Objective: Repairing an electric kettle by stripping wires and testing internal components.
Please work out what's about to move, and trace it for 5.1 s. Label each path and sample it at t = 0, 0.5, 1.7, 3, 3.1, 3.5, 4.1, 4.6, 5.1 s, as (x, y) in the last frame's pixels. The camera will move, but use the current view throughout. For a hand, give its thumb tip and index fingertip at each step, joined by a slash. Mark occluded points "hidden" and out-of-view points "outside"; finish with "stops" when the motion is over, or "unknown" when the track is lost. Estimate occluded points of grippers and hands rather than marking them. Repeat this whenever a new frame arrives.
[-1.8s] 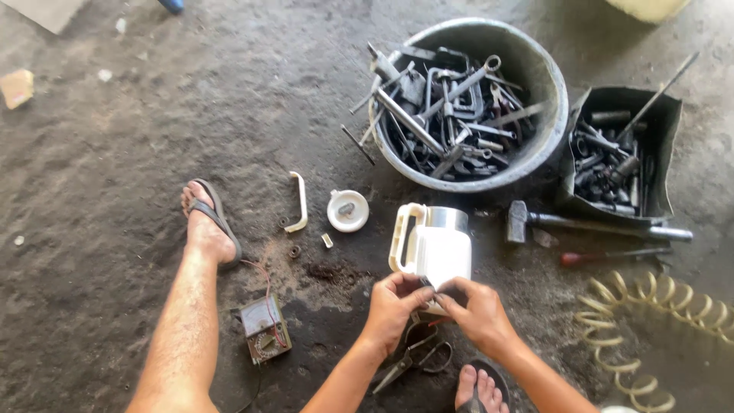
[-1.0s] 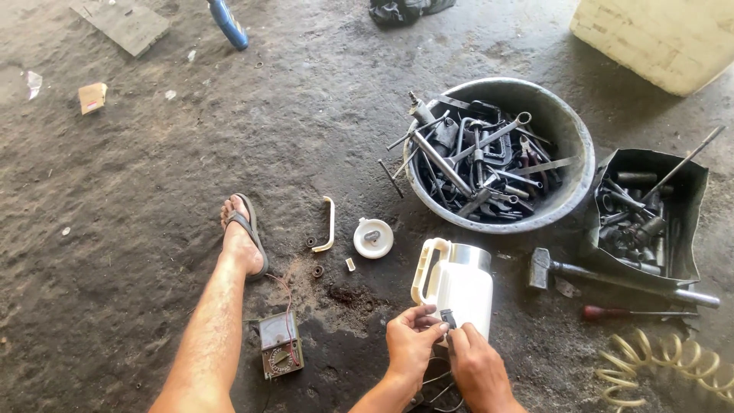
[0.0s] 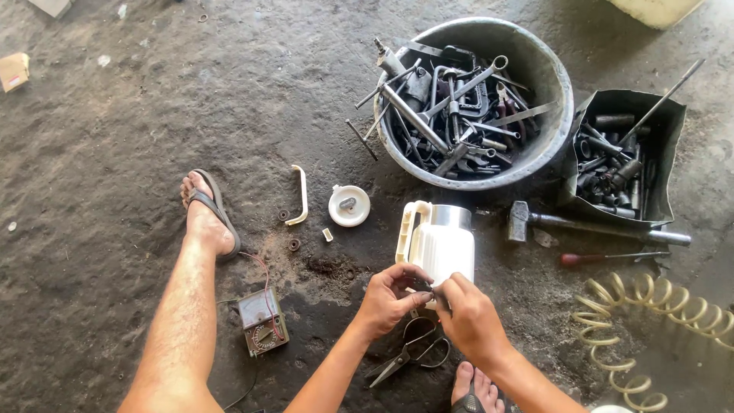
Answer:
metal scissors: (411, 351) (411, 351) (411, 351) (411, 351) (411, 351) (410, 351) (487, 319) (460, 304) (464, 305)
red wire with black switch: (430, 291) (427, 293) (433, 298) (417, 318) (396, 307) (388, 303) (363, 294) stops
left hand: (428, 296)/(425, 277) (428, 293)/(424, 280) (428, 303)/(423, 300) (423, 288)/(432, 291) (398, 276)/(410, 276) (395, 277)/(405, 265) (424, 286)/(429, 279) (432, 290)/(436, 279) (427, 291)/(434, 284)
right hand: (437, 299)/(442, 294) (437, 292)/(437, 282) (439, 287)/(440, 290) (453, 331)/(446, 312) (449, 324)/(444, 310) (433, 347)/(428, 340) (468, 325)/(483, 322) (453, 326)/(475, 302) (476, 306)/(486, 306)

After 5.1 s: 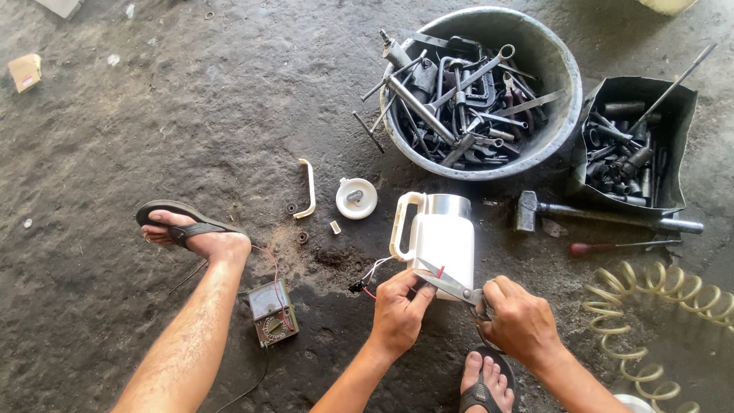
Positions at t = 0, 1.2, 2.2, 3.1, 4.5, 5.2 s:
metal scissors: (468, 296) (469, 292) (455, 304) (520, 246) (537, 282) (537, 282)
red wire with black switch: (367, 289) (375, 303) (372, 301) (407, 288) (439, 322) (439, 323)
left hand: (432, 284)/(438, 277) (431, 276)/(439, 269) (449, 288)/(437, 286) (440, 281)/(417, 296) (441, 283)/(447, 280) (438, 285)/(443, 287)
right hand: (482, 300)/(492, 300) (479, 301)/(490, 294) (448, 311)/(468, 307) (508, 259)/(520, 277) (456, 304)/(453, 295) (453, 311)/(452, 302)

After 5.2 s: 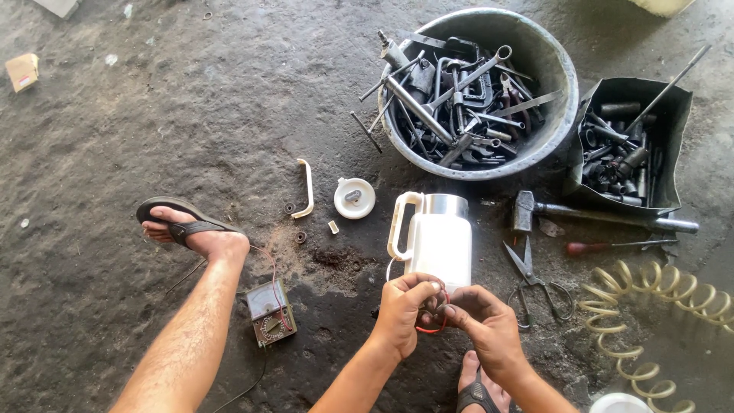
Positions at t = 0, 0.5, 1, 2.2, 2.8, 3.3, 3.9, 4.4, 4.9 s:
red wire with black switch: (436, 321) (376, 308) (436, 323) (439, 323) (436, 322) (440, 330) (446, 326) (449, 327) (443, 322)
left hand: (435, 283)/(439, 285) (444, 295)/(446, 299) (444, 292)/(447, 294) (446, 296)/(448, 296) (440, 287)/(443, 289) (443, 305)/(452, 293) (441, 290)/(448, 306) (446, 294)/(450, 308) (441, 297)/(454, 283)
right hand: (450, 310)/(448, 301) (454, 311)/(450, 288) (460, 303)/(456, 297) (468, 301)/(463, 299) (465, 298)/(462, 280) (463, 302)/(453, 299) (465, 297)/(460, 295) (464, 297)/(460, 295) (459, 304)/(453, 295)

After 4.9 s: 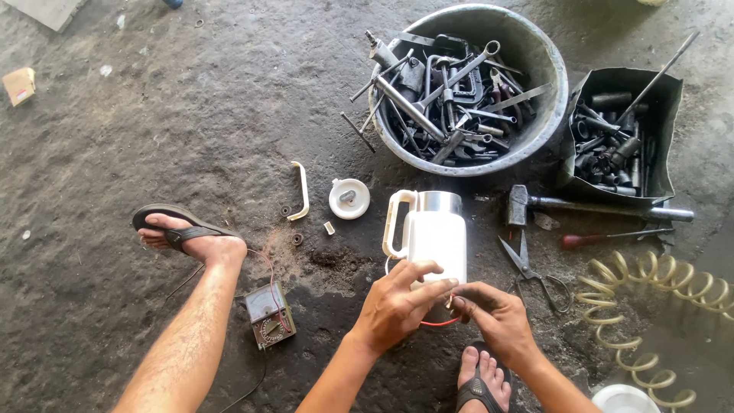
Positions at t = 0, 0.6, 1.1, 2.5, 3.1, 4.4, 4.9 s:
red wire with black switch: (443, 321) (442, 312) (449, 315) (441, 318) (376, 312) (367, 303) (364, 299)
left hand: (439, 296)/(451, 282) (442, 289)/(441, 288) (456, 308)/(444, 294) (440, 293)/(436, 290) (441, 289)/(434, 287) (450, 299)/(442, 297) (450, 306)/(445, 302)
right hand: (460, 303)/(453, 294) (461, 300)/(453, 295) (455, 307)/(448, 298) (456, 302)/(450, 296) (457, 298)/(453, 298) (459, 313)/(458, 314) (474, 292)/(459, 321)

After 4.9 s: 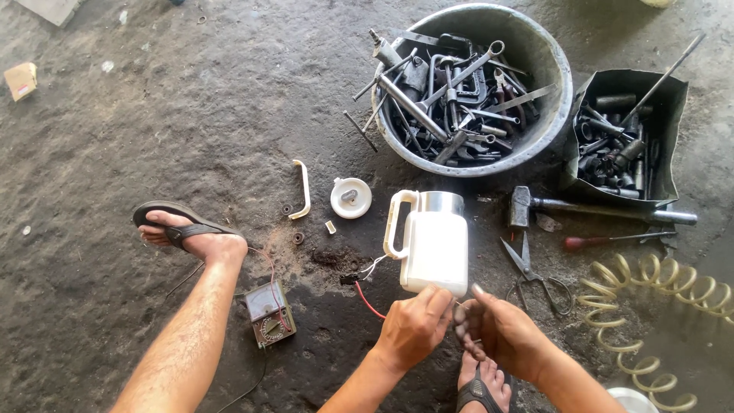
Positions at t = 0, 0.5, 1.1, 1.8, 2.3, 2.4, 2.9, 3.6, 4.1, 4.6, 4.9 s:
red wire with black switch: (365, 298) (369, 309) (431, 334) (427, 331) (427, 329) (426, 327) (426, 329) (426, 331) (428, 326) (425, 324) (439, 317)
left hand: (452, 305)/(446, 301) (451, 294)/(443, 294) (396, 275)/(391, 263) (403, 318)/(407, 305) (406, 322)/(409, 303) (407, 323)/(410, 304) (413, 334)/(422, 311) (416, 330)/(419, 327) (422, 333)/(419, 325) (420, 324)/(416, 324) (419, 320)/(417, 324)
right hand: (476, 291)/(460, 319) (469, 311)/(466, 295) (479, 297)/(470, 296) (441, 327)/(431, 316) (443, 327)/(437, 318) (441, 328)/(435, 318) (438, 329)/(435, 320) (437, 333)/(433, 324) (437, 334)/(440, 326) (430, 336)/(432, 322) (435, 337)/(447, 328)

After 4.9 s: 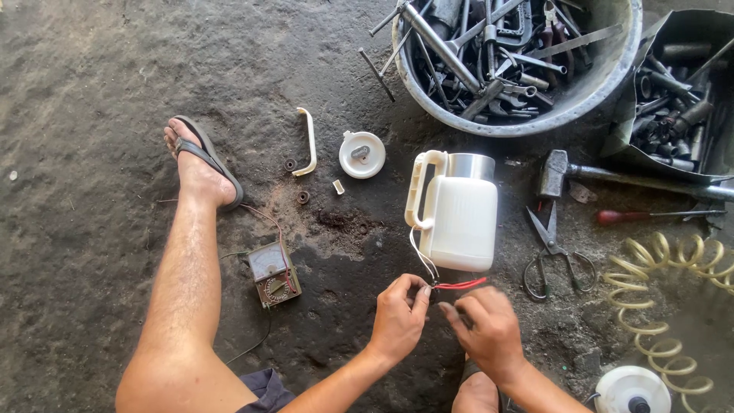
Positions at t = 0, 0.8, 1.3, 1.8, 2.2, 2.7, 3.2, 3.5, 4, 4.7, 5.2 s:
red wire with black switch: (452, 286) (451, 289) (459, 276) (457, 277) (457, 279) (458, 271) (454, 285) (450, 272) (448, 285) (454, 272) (449, 284)
right hand: (445, 306)/(459, 298) (446, 304)/(441, 284) (452, 294)/(449, 282) (447, 294)/(442, 282) (446, 298)/(441, 285) (450, 293)/(442, 284) (442, 302)/(439, 289) (441, 293)/(436, 282) stops

